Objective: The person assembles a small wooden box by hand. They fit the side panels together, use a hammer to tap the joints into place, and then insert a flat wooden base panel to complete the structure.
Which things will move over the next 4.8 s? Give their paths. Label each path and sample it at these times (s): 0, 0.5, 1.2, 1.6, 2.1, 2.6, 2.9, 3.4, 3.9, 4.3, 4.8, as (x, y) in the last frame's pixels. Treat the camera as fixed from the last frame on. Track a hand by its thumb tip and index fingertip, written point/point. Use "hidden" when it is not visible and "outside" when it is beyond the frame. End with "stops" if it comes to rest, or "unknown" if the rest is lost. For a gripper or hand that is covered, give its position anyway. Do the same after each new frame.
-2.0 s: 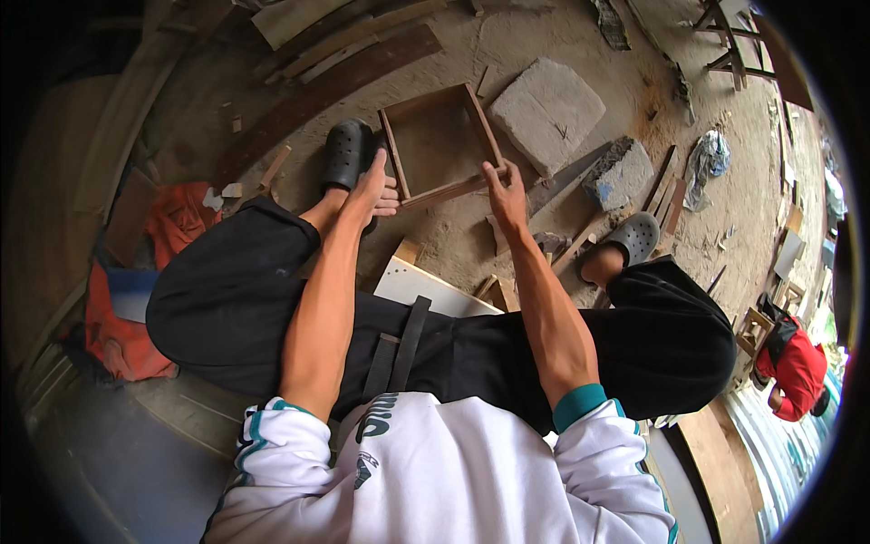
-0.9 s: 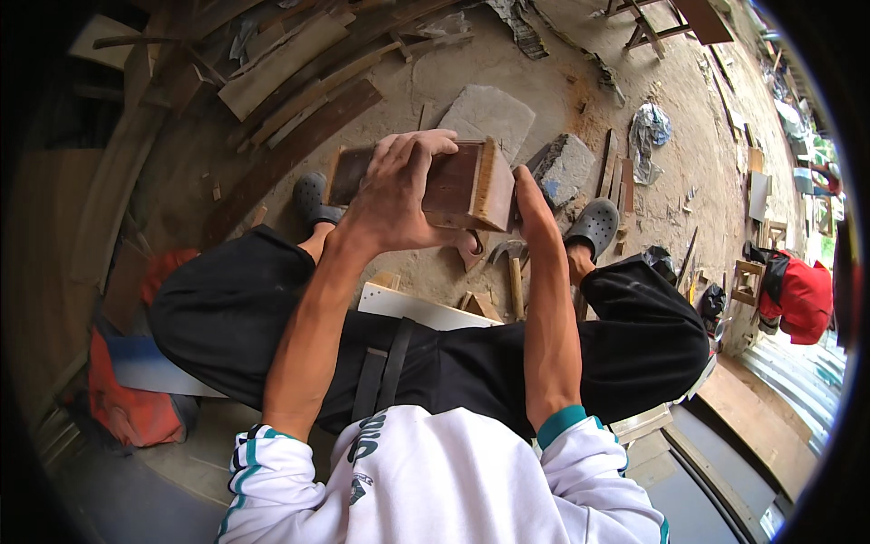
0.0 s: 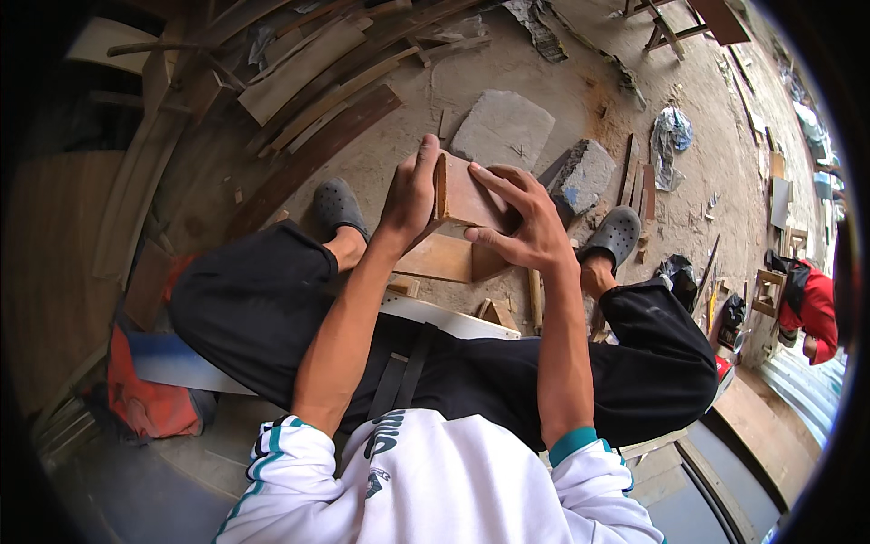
open wooden box frame: (455, 218) (452, 220) (448, 218) (446, 195) (437, 218) (437, 226) (440, 218) (433, 236) (424, 232) stops
left hand: (425, 138)/(453, 172) (420, 139)/(439, 177) (417, 138)/(440, 174) (382, 138)/(382, 143) (408, 170)/(427, 180) (409, 176)/(427, 184) (412, 174)/(432, 182) (425, 165)/(431, 190) (420, 176)/(418, 199) (416, 174)/(416, 197) (410, 175)/(419, 193)
right hand: (470, 237)/(479, 167) (458, 237)/(471, 170) (453, 233)/(469, 168) (453, 215)/(508, 158) (427, 223)/(464, 190) (436, 214)/(446, 217) (444, 208)/(451, 211) (445, 205)/(444, 212) (452, 204)/(461, 187) (491, 197)/(492, 197) (511, 157)/(515, 157)

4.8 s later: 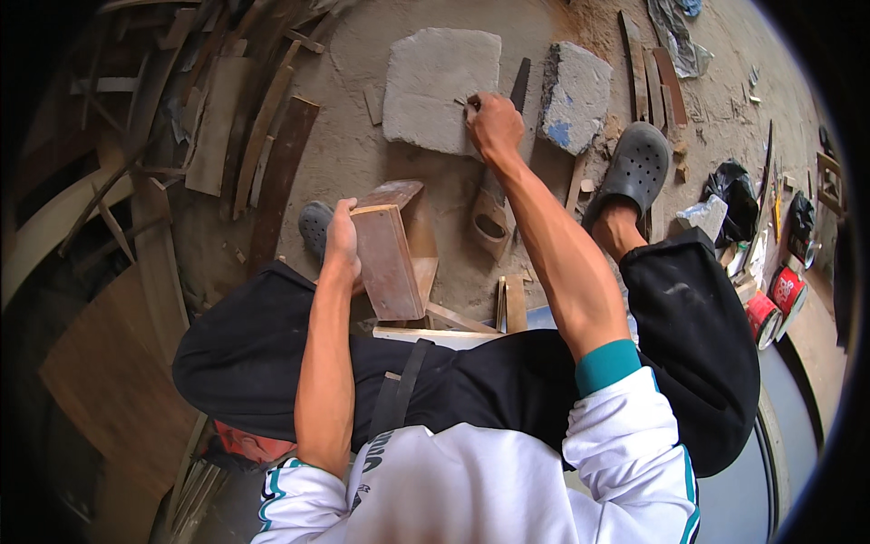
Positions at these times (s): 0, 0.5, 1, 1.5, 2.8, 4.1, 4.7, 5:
open wooden box frame: (393, 250) (366, 220) (348, 224) (406, 242) (424, 245) (423, 253) (413, 258) (411, 259)
small metal nail: (465, 105) (470, 104) (499, 110) (477, 165) (419, 197) hidden hidden hidden
left hand: (352, 198)/(375, 205) (281, 223)/(305, 222) (260, 245)/(288, 237) (342, 199)/(381, 189) (420, 203)/(396, 189) (397, 191)/(393, 194) (377, 217)/(377, 198) (384, 219)/(374, 202)
right hand: (469, 106)/(475, 102) (480, 109)/(482, 105) (498, 105)/(505, 107) (497, 146)/(489, 134) (440, 197)/(450, 177) (435, 199)/(445, 178) (396, 218)/(389, 206) (395, 214)/(389, 202)

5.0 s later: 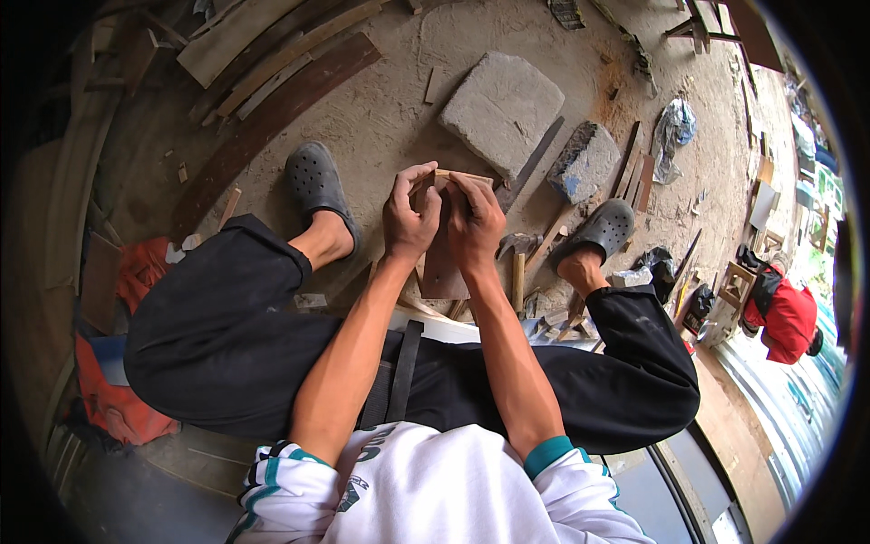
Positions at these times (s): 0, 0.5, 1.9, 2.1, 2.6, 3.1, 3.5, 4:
claw hammer with wooden handle: (519, 264) (519, 264) (519, 264) (519, 264) (517, 257) (541, 244) (480, 231) (488, 232)
left hand: (432, 189)/(428, 169) (434, 188)/(430, 168) (442, 180)/(444, 173) (439, 179)/(441, 173) (441, 178)/(437, 171) stops
right hand: (454, 189)/(457, 175) (455, 188)/(455, 174) (454, 200)/(455, 163) (463, 203)/(467, 167) (509, 259)/(525, 253) (526, 229)/(536, 237) (460, 215)/(465, 195) (457, 210)/(462, 194)

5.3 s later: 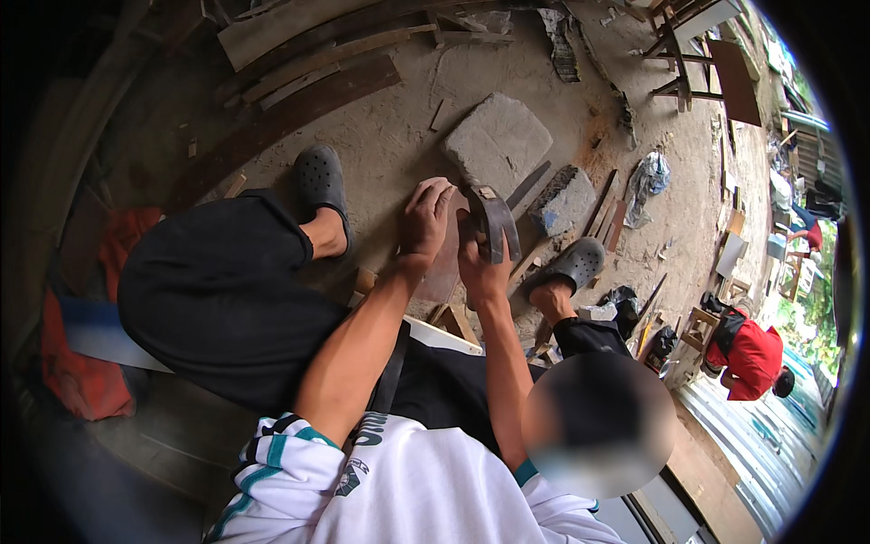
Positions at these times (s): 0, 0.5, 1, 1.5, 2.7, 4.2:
claw hammer with wooden handle: (491, 234) (482, 223) (477, 221) (488, 228) (494, 231) (493, 222)

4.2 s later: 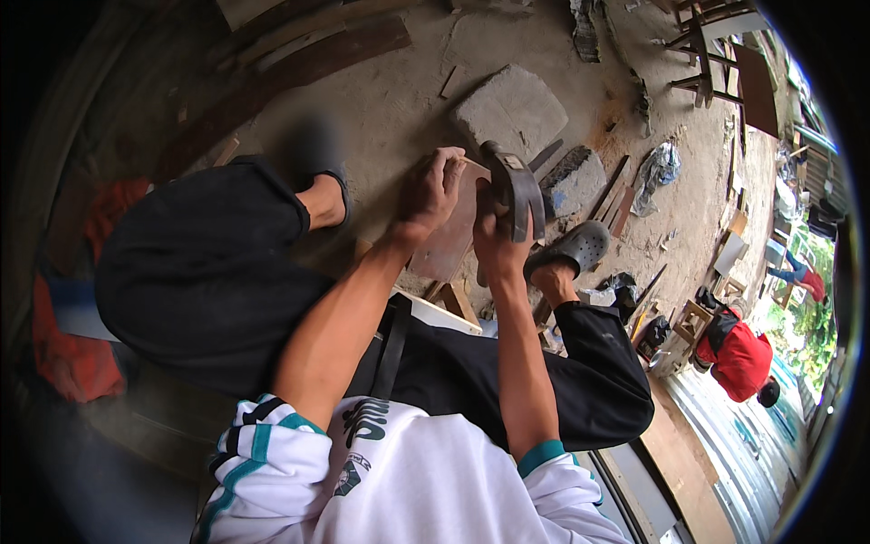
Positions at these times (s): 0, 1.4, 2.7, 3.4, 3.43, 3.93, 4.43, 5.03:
claw hammer with wooden handle: (511, 204) (515, 222) (499, 236) (511, 218) (504, 215) (516, 206) (529, 185) (527, 221)
left hand: (461, 162)/(458, 157) (475, 202)/(459, 156) (482, 189)/(457, 157) (472, 190)/(457, 158) (474, 190)/(457, 159) (472, 187)/(458, 154) (481, 185)/(460, 156) (482, 187)/(459, 160)
right hand: (483, 191)/(488, 166) (484, 205)/(504, 191) (471, 219)/(487, 215) (474, 198)/(480, 182) (471, 196)/(477, 181) (478, 194)/(478, 178) (497, 174)/(509, 164) (503, 200)/(505, 190)

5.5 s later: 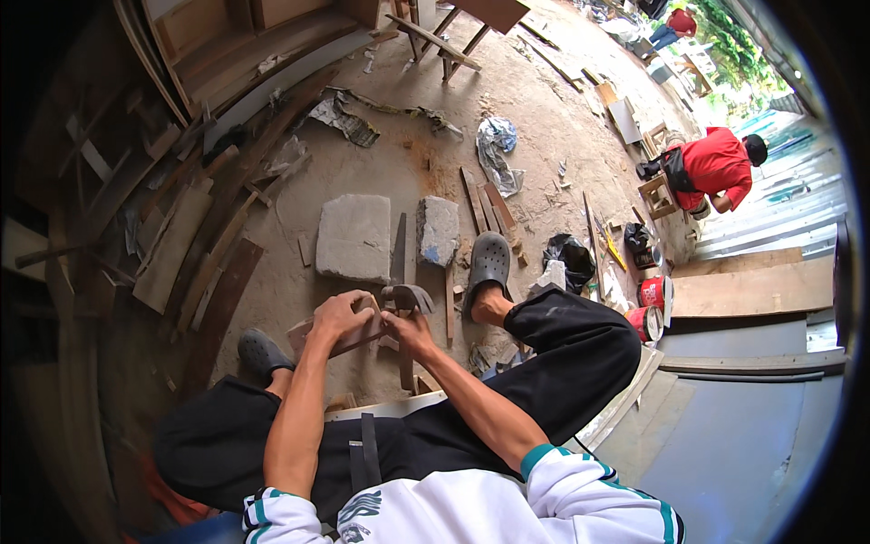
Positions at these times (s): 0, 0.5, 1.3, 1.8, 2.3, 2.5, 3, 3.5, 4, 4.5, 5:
open wooden box frame: (340, 330) (335, 330) (331, 324) (345, 322) (343, 321) (340, 333) (359, 346) stops
claw hammer with wooden handle: (406, 320) (391, 314) (393, 306) (396, 305) (402, 314) (400, 310) (396, 299) (396, 302) (388, 311) (383, 326) (375, 307)
left hand: (371, 311)/(365, 293) (365, 306)/(360, 289) (369, 298)/(363, 285) (371, 298)/(372, 284) (375, 301)/(374, 295) (370, 296)/(366, 290) (359, 316)/(339, 296) stops
right hand: (384, 317)/(385, 307) (375, 313)/(375, 294) (375, 309)/(374, 289) (374, 304)/(376, 284) (379, 309)/(383, 307) (379, 304)/(384, 304) (369, 307)/(374, 288) (379, 309)/(384, 295) (371, 324)/(376, 311) (361, 336)/(363, 327) (360, 321)/(364, 311)

